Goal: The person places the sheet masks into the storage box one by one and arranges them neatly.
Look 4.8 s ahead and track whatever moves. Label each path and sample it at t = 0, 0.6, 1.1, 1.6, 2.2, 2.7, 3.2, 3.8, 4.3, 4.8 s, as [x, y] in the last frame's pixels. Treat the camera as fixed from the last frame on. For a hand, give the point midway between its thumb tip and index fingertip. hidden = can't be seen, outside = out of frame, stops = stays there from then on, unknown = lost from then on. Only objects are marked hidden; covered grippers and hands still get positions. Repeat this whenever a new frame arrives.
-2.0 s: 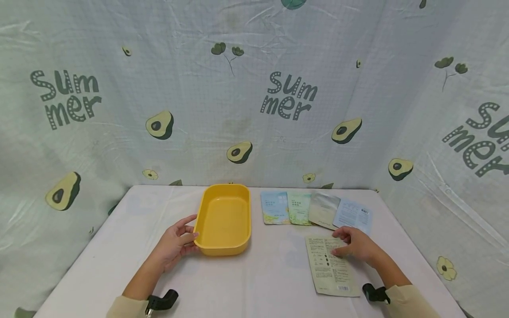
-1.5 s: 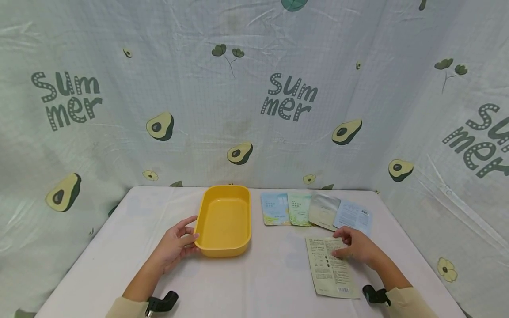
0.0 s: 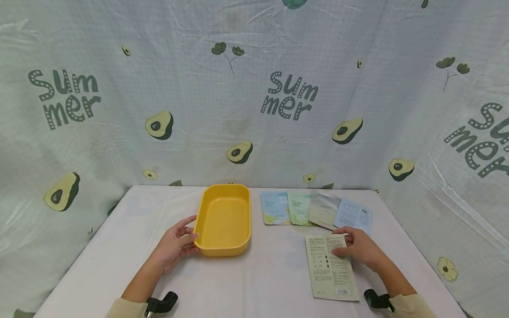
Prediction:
beige sheet mask packet: [331, 267] [328, 266] [324, 265] [316, 263] [307, 256] [299, 253] [291, 249] [281, 240] [274, 233] [264, 227]
right hand: [328, 244] [325, 241] [321, 239] [316, 235] [308, 231] [301, 228] [294, 223] [285, 216] [278, 210] [269, 205]

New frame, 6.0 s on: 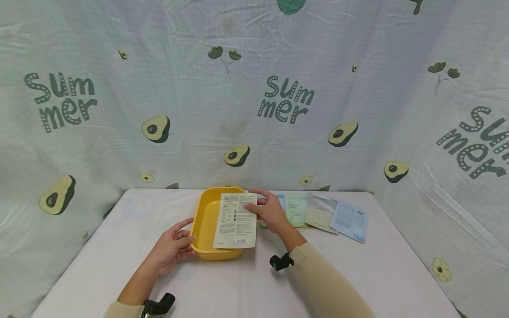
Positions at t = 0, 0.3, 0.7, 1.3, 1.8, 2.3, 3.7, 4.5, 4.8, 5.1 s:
beige sheet mask packet: [236, 220] [233, 219] [228, 217] [224, 218] [223, 221] [223, 223] [222, 226] stops
right hand: [243, 198] [240, 196] [233, 195] [227, 196] [226, 200] [228, 202] [232, 204] [240, 204] [250, 203] [260, 204]

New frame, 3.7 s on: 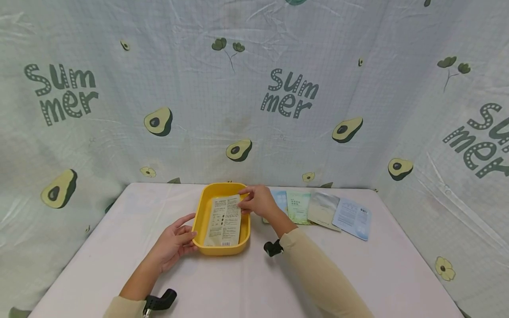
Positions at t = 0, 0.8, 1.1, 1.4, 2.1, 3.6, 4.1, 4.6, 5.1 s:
right hand: [234, 200] [242, 200] [252, 199] [263, 200] [282, 208] [324, 204] [345, 200] [355, 200] [359, 203]

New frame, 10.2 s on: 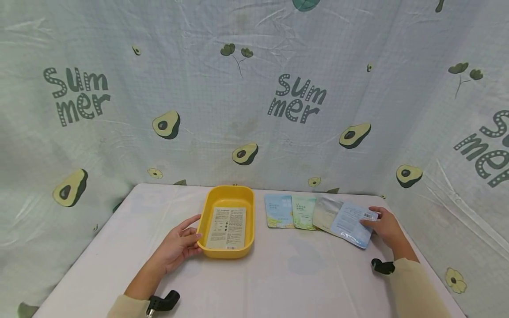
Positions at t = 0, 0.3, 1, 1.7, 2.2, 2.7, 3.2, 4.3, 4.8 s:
pale blue sheet mask packet with barcode: [354, 225] [353, 225] [351, 224] [348, 223] [344, 225] [338, 228] [330, 231] [314, 233] [303, 232]
right hand: [364, 216] [364, 216] [362, 215] [357, 213] [354, 212] [349, 215] [341, 216] [323, 215] [311, 213]

